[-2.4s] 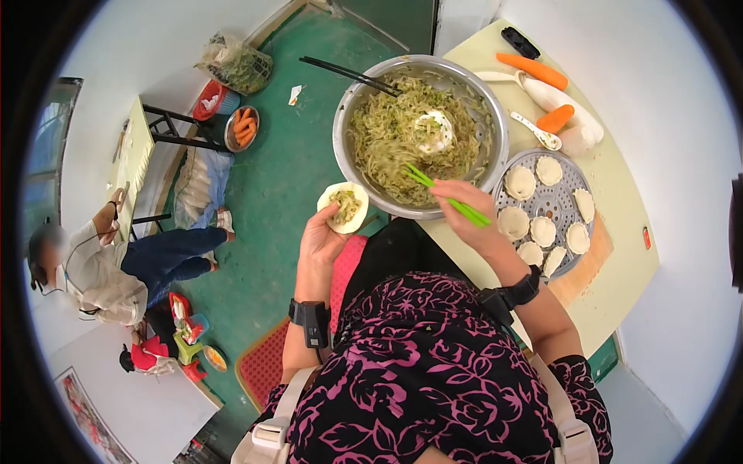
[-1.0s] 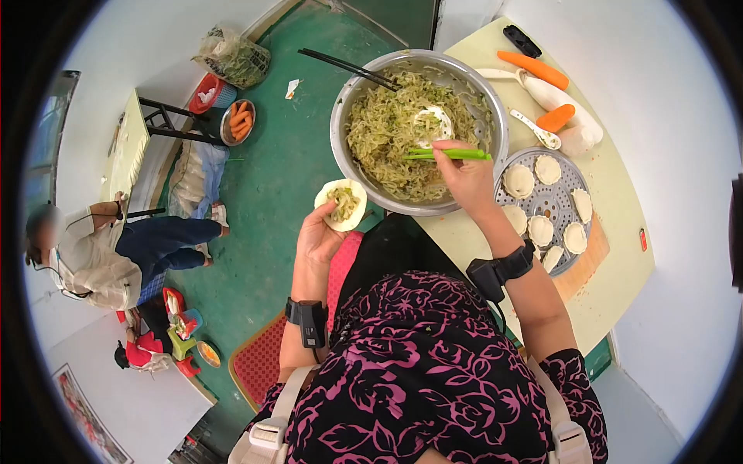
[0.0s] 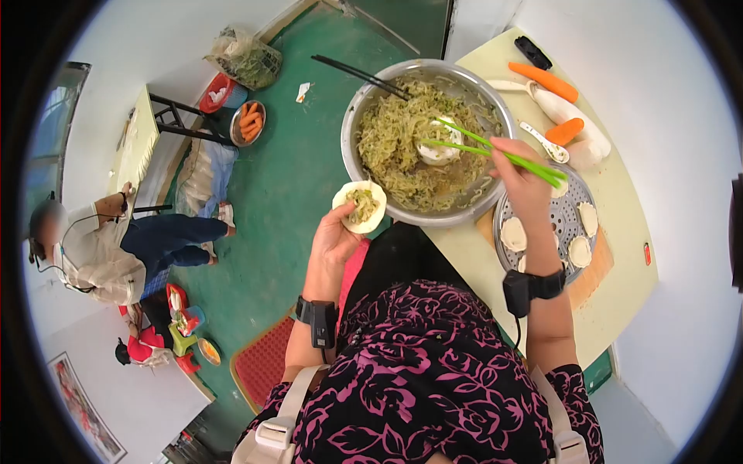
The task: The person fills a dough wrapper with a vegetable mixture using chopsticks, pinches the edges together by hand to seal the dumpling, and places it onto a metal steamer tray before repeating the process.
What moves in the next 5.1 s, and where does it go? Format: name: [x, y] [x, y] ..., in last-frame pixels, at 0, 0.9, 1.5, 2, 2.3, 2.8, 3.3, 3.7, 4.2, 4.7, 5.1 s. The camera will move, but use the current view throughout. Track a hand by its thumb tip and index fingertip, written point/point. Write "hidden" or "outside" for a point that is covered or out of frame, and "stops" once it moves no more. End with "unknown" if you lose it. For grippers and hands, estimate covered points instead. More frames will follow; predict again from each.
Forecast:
green chopsticks: [497, 155] [470, 196] [460, 208] [479, 193] [487, 195] [468, 200] [473, 225] [492, 225] [523, 219] [518, 209] [522, 201]
dough wrapper with vegetable filling: [360, 206] [352, 202] [345, 204] [351, 193] [363, 183] [374, 177] [382, 175] [388, 177] stops
left hand: [353, 205]/[359, 190] [344, 197]/[351, 184] [333, 199]/[342, 185] [341, 187]/[350, 175] [353, 176]/[361, 164] [368, 172]/[375, 157] [374, 165]/[384, 155] [379, 170]/[390, 155] [382, 170]/[386, 156] [380, 162]/[388, 154] [367, 160]/[386, 154]
right hand: [494, 155]/[492, 145] [483, 194]/[479, 187] [468, 203]/[463, 195] [501, 188]/[497, 180] [503, 187]/[501, 178] [505, 189]/[499, 179] [488, 216]/[486, 205] [500, 218]/[500, 205] [525, 217]/[525, 206] [517, 206]/[515, 193] [512, 206]/[511, 196]

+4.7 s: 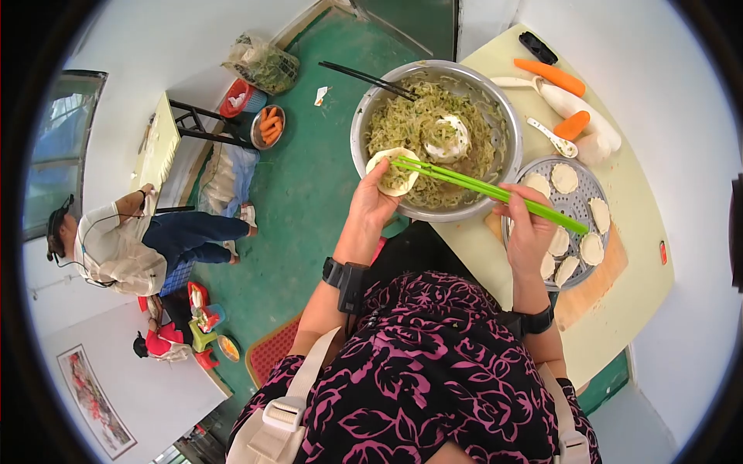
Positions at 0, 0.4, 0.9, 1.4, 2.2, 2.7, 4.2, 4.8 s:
green chopsticks: [490, 191] [498, 184] [469, 207] [522, 196] [487, 189] stops
dough wrapper with vegetable filling: [394, 172] [394, 173] [394, 170] [397, 179] [442, 210] [447, 218] [451, 225] [454, 224]
left hand: [385, 160]/[393, 152] [372, 158]/[391, 152] [378, 157]/[392, 150] [385, 164]/[396, 160] [431, 187]/[449, 178] [439, 198]/[453, 187] [451, 215]/[465, 199] [462, 224]/[464, 208]
right hand: [513, 196]/[510, 185] [508, 197]/[507, 188] [474, 230]/[475, 222] [518, 201]/[521, 195] [469, 231]/[463, 224] [472, 233]/[472, 204] [472, 242]/[472, 211] [474, 238]/[474, 214]

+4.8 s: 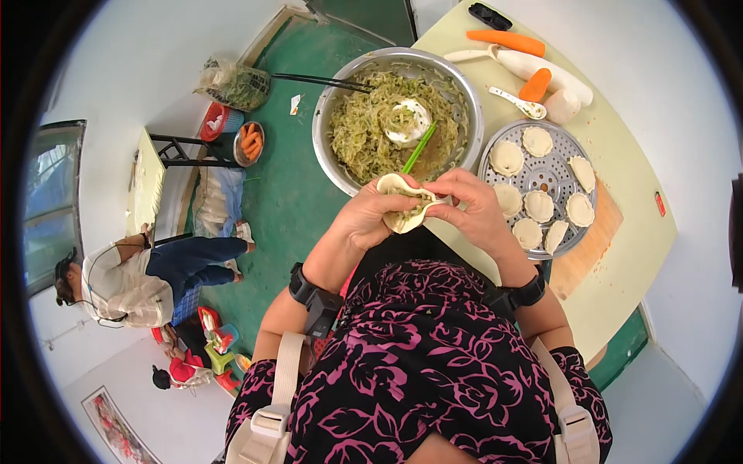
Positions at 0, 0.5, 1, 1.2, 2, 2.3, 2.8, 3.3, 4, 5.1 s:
dough wrapper with vegetable filling: [406, 203] [412, 196] [419, 201] [423, 202] [430, 199] [430, 198] [427, 194] [430, 202] [434, 199] [437, 195]
left hand: [415, 202]/[415, 185] [409, 188]/[426, 169] [414, 194]/[431, 178] [423, 195]/[439, 181] [439, 199]/[442, 182] [440, 199]/[444, 182] [426, 189]/[441, 174] [426, 196]/[442, 180] [437, 196]/[448, 177] [438, 188]/[452, 174]
right hand: [429, 214]/[426, 189] [440, 202]/[441, 184] [440, 221]/[432, 180] [440, 218]/[437, 179] [448, 216]/[448, 183] [450, 207]/[453, 189] [446, 218]/[449, 182] [443, 217]/[449, 189] [452, 215]/[452, 190] [447, 215]/[449, 180]

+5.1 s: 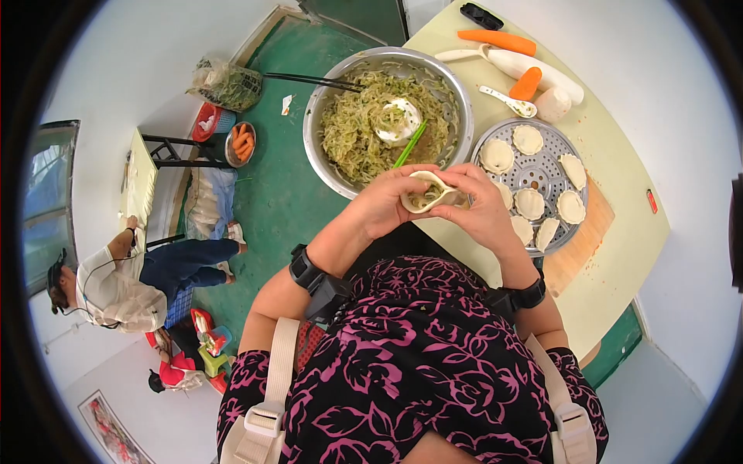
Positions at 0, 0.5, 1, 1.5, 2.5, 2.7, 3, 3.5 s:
dough wrapper with vegetable filling: [427, 193] [433, 197] [432, 191] [430, 195] [433, 190] [433, 192] [442, 171] [443, 178]
left hand: [428, 186]/[442, 171] [434, 197]/[446, 181] [422, 181]/[446, 170] [429, 192]/[447, 180] [424, 187]/[445, 176] [426, 188]/[446, 174] [445, 203]/[445, 153] [451, 197]/[455, 171]
right hand: [436, 213]/[438, 178] [440, 210]/[440, 188] [440, 201]/[444, 176] [441, 204]/[442, 187] [435, 202]/[437, 180] [435, 199]/[436, 180] [453, 171]/[450, 161] [449, 179]/[448, 162]

